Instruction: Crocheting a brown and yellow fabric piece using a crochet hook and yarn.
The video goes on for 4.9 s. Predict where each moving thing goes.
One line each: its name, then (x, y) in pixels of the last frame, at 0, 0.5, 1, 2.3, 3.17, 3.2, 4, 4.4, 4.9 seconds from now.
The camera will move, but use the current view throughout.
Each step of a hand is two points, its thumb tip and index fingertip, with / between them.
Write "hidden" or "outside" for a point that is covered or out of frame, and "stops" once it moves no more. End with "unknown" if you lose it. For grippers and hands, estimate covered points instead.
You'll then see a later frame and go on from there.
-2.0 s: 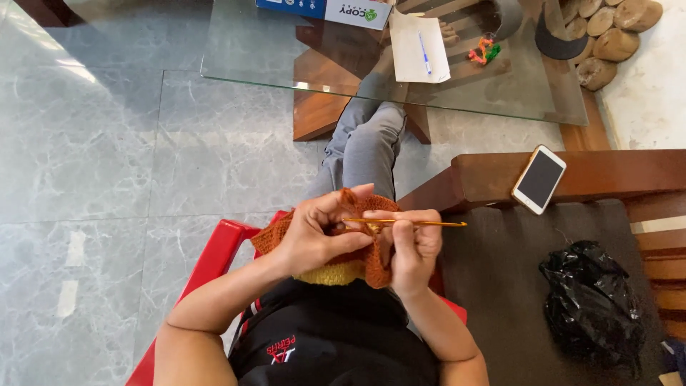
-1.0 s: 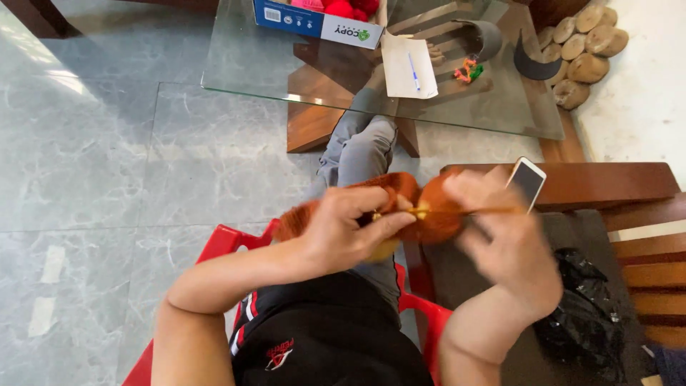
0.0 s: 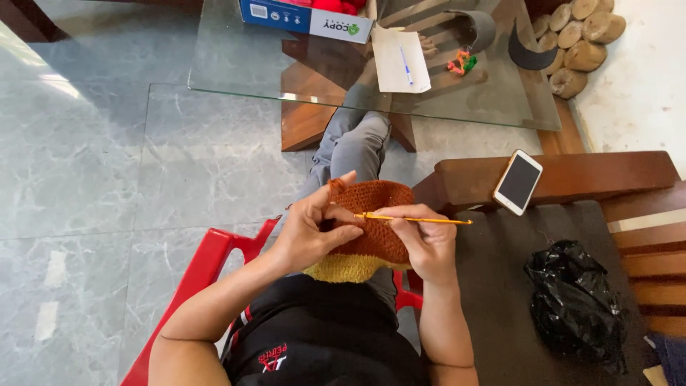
brown and yellow crochet piece: (362, 234) (360, 234) (352, 240) (347, 240) (353, 244) (354, 242) (352, 239) stops
orange crochet hook: (414, 219) (389, 229) (404, 215) (402, 237) (405, 230) (405, 232) (407, 260) (405, 255) (382, 252)
left hand: (362, 232)/(356, 171) (361, 233)/(350, 176) (351, 231)/(354, 191) (350, 241)/(348, 216) (334, 248)/(331, 159) (347, 260)/(325, 157) (347, 254)/(339, 168) (354, 245)/(341, 174) (352, 249)/(345, 173)
right hand: (390, 217)/(382, 213) (369, 221)/(367, 216) (402, 214)/(394, 217) (387, 235)/(386, 234) (396, 231)/(393, 231) (395, 232)/(392, 231) (388, 247)/(387, 250) (386, 245)/(387, 243) (366, 245)/(366, 242)

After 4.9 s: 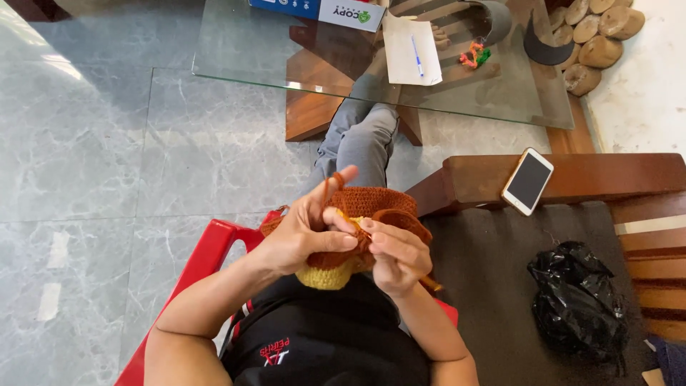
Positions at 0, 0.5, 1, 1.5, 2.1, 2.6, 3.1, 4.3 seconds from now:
orange crochet hook: (388, 250) (418, 237) (391, 245) (419, 230) (373, 254) (403, 246) (408, 237) (422, 249)
left hand: (358, 246)/(352, 167) (352, 244)/(362, 185) (364, 241)/(360, 180) (352, 234)/(361, 189) (362, 246)/(362, 191) (360, 247)/(364, 218) (334, 200)/(330, 200) (344, 237)/(359, 199)
right hand: (372, 242)/(373, 239) (417, 239)/(408, 239) (380, 236)/(382, 236) (408, 229)/(407, 229) (364, 250)/(357, 249) (386, 242)/(386, 242) (402, 238)/(400, 240) (413, 243)/(408, 245)

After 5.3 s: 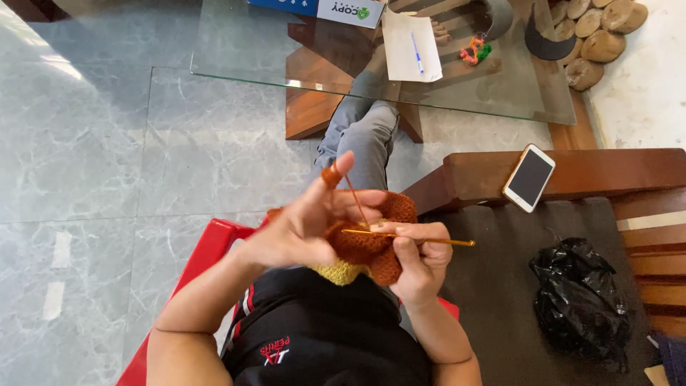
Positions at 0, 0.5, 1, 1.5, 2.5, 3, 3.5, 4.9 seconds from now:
orange crochet hook: (408, 237) (387, 248) (414, 235) (382, 248) (368, 252) (398, 240) (410, 232) (410, 249)
left hand: (334, 267)/(350, 156) (365, 250)/(345, 164) (345, 256)/(370, 197) (368, 253)/(358, 177) (359, 244)/(361, 183) (362, 254)/(370, 214) (339, 209)/(329, 226) (363, 251)/(362, 198)
right hand: (398, 237)/(400, 235) (369, 245)/(373, 243) (420, 235)/(411, 235) (370, 243)/(373, 242) (360, 247)/(359, 243) (387, 236)/(390, 237) (406, 233)/(406, 233) (397, 245)/(400, 242)

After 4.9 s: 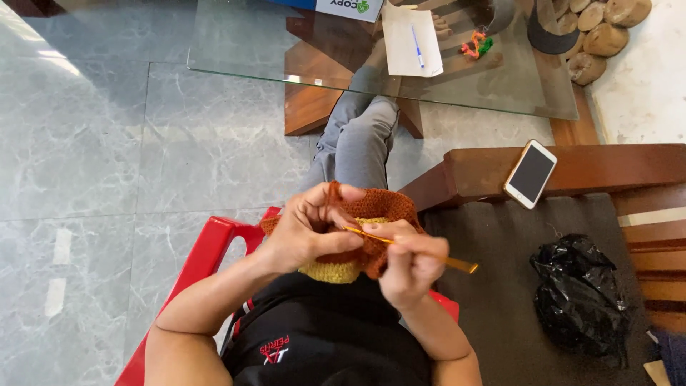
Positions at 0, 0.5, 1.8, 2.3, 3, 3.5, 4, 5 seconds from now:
orange crochet hook: (411, 248) (372, 251) (428, 223) (425, 228) (395, 231) (411, 212) (417, 223) (411, 218)
left hand: (363, 250)/(362, 196) (359, 243)/(323, 150) (353, 218)/(356, 207) (351, 218)/(353, 207) (351, 214)/(354, 184) (347, 213)/(351, 193) (352, 217)/(356, 189) (319, 203)/(332, 153)
right hand: (397, 243)/(400, 240) (371, 241)/(362, 244) (420, 221)/(418, 220) (414, 224)/(412, 222) (380, 225)/(381, 220) (406, 213)/(398, 211) (406, 221)/(400, 216) (411, 218)/(397, 216)

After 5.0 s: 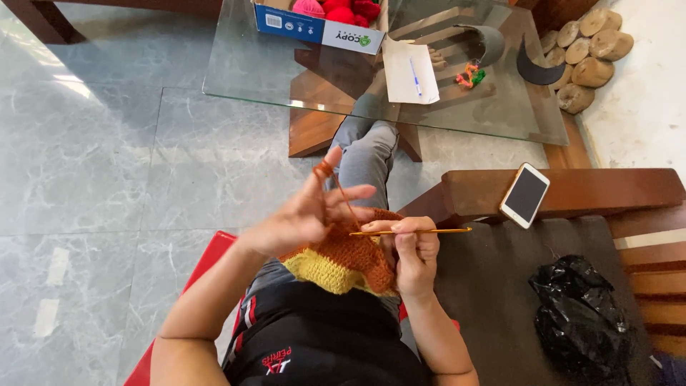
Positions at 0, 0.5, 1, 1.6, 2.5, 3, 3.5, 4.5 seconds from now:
orange crochet hook: (411, 232) (388, 241) (412, 223) (370, 260) (380, 257) (415, 261) (406, 238) (386, 249)
left hand: (325, 216)/(337, 170) (366, 249)/(334, 163) (356, 243)/(354, 177) (356, 229)/(342, 172) (365, 244)/(356, 189) (352, 240)/(358, 197) (354, 247)/(363, 220) (361, 239)/(327, 166)
right hand: (410, 231)/(398, 230) (379, 234)/(373, 229) (412, 224)/(403, 222) (357, 244)/(360, 244) (363, 241)/(368, 241) (395, 252)/(394, 251) (396, 237)/(394, 237) (376, 249)/(373, 239)

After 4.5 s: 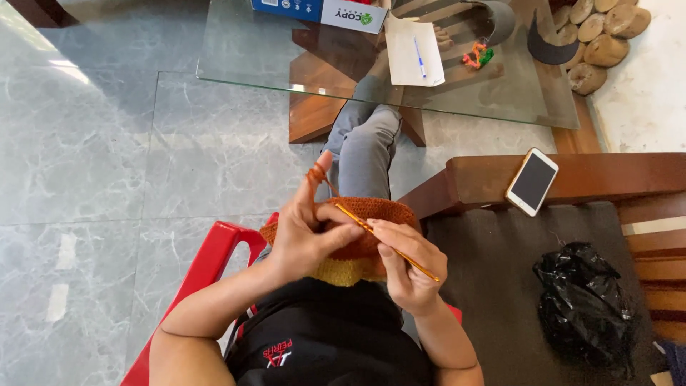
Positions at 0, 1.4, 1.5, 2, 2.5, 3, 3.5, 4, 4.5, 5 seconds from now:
orange crochet hook: (387, 242) (386, 241) (388, 238) (409, 229) (367, 251) (414, 244) (410, 234) (397, 244) (390, 256) (419, 258)
left hand: (362, 232)/(326, 155) (362, 236)/(355, 173) (358, 238)/(355, 173) (349, 239)/(362, 187) (362, 228)/(360, 183) (348, 242)/(357, 205) (353, 242)/(360, 209) (334, 200)/(337, 197) (366, 243)/(345, 172) (346, 240)/(353, 192)
right hand: (378, 242)/(374, 232) (383, 238)/(379, 237) (385, 238)/(384, 235) (413, 227)/(402, 228) (360, 246)/(359, 244) (409, 236)/(410, 242) (405, 231)/(405, 233) (406, 240)/(402, 242) (382, 250)/(381, 255) (418, 256)/(420, 254)

